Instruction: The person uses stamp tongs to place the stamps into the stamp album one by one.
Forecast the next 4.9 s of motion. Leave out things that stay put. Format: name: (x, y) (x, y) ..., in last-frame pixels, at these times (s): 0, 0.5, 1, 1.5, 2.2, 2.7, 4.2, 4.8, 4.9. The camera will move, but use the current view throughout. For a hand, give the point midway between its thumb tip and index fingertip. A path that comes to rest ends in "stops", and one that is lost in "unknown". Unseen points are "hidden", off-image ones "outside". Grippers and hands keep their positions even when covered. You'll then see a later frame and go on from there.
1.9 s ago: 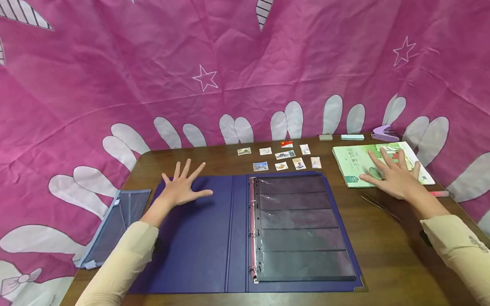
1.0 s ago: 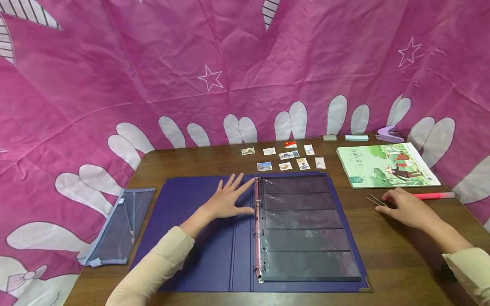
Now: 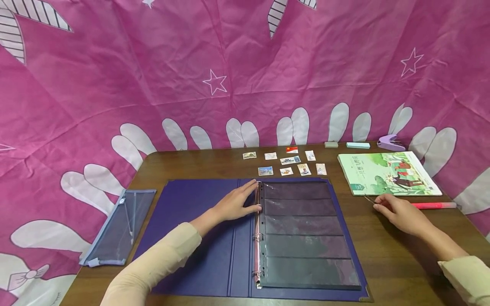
metal stamp tongs: (374, 203) (361, 185) (341, 164) (328, 163) (331, 165) (330, 168) stops
right hand: (373, 206) (358, 185) (340, 164) (327, 164) (331, 165) (329, 167) stops

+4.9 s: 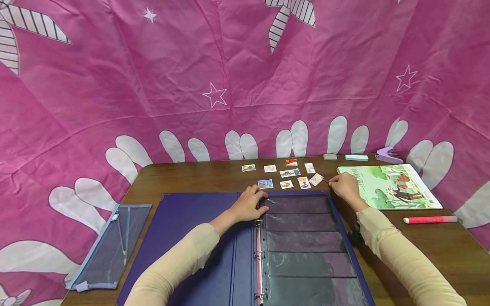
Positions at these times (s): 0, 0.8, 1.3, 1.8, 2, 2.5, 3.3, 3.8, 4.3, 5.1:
metal stamp tongs: (328, 181) (313, 169) (294, 176) (291, 180) (291, 183) (292, 184) (285, 189) (287, 188) (283, 192) (280, 194)
pale pinkish-white stamp: (316, 179) (300, 169) (279, 179) (276, 182) (276, 186) (277, 186) (274, 198) (277, 197) (273, 202) (271, 205)
right hand: (329, 182) (314, 171) (293, 178) (290, 182) (290, 185) (292, 184) (286, 190) (286, 188) (282, 192) (279, 195)

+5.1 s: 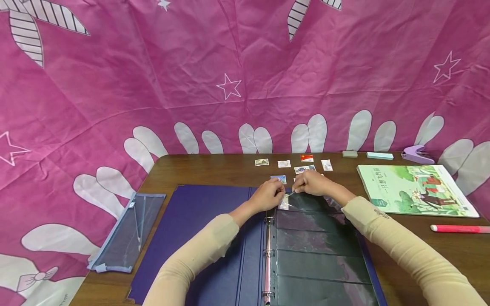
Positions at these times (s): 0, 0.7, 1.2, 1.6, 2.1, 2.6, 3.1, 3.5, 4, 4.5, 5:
metal stamp tongs: (293, 192) (293, 192) (323, 167) (331, 177) (329, 178) (331, 175) (314, 175) (308, 181) (308, 186) (309, 192) (310, 193)
tall cream stamp with dark figure: hidden hidden (320, 181) (320, 181) (320, 181) (320, 180) (302, 178) (297, 184) (297, 191) (298, 196) (300, 199)
right hand: (292, 192) (292, 192) (323, 168) (331, 177) (330, 179) (331, 176) (314, 177) (308, 183) (308, 188) (310, 193) (313, 194)

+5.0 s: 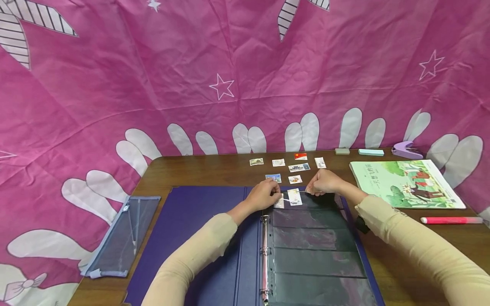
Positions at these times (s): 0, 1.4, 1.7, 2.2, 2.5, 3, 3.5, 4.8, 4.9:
metal stamp tongs: (305, 191) (307, 191) (307, 192) (305, 184) (308, 175) (306, 176) (305, 175) (325, 187) (327, 189)
white stamp with orange-brown picture: (295, 179) (295, 179) (295, 179) (295, 179) (295, 179) (295, 179) (295, 179) (314, 193) (315, 195)
right hand: (307, 192) (306, 191) (306, 191) (305, 183) (309, 175) (306, 177) (305, 176) (326, 186) (327, 188)

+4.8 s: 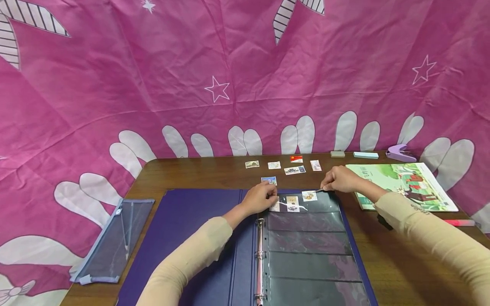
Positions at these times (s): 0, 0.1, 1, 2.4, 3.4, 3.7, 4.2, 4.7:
metal stamp tongs: (321, 190) (322, 191) (323, 196) (321, 196) (284, 175) (283, 178) (280, 180) (284, 173)
white stamp with orange-brown picture: (309, 196) (311, 198) (313, 205) stops
right hand: (322, 189) (322, 191) (322, 195) (321, 195) (283, 177) (282, 179) (279, 181) (285, 173)

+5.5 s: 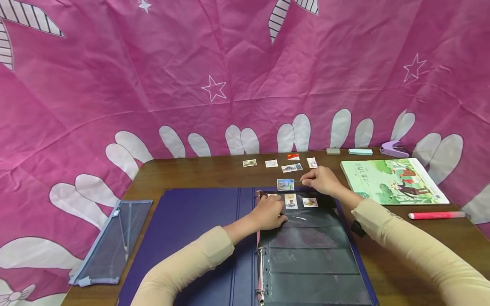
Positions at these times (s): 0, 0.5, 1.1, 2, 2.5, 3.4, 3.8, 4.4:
metal stamp tongs: (300, 181) (300, 190) (298, 205) (295, 212) (295, 212) (305, 175) (306, 163) (306, 166)
blue picture stamp: (286, 184) (286, 195) (285, 209) (281, 218) stops
right hand: (301, 182) (301, 191) (296, 204) (295, 212) (295, 212) (304, 177) (306, 163) (306, 165)

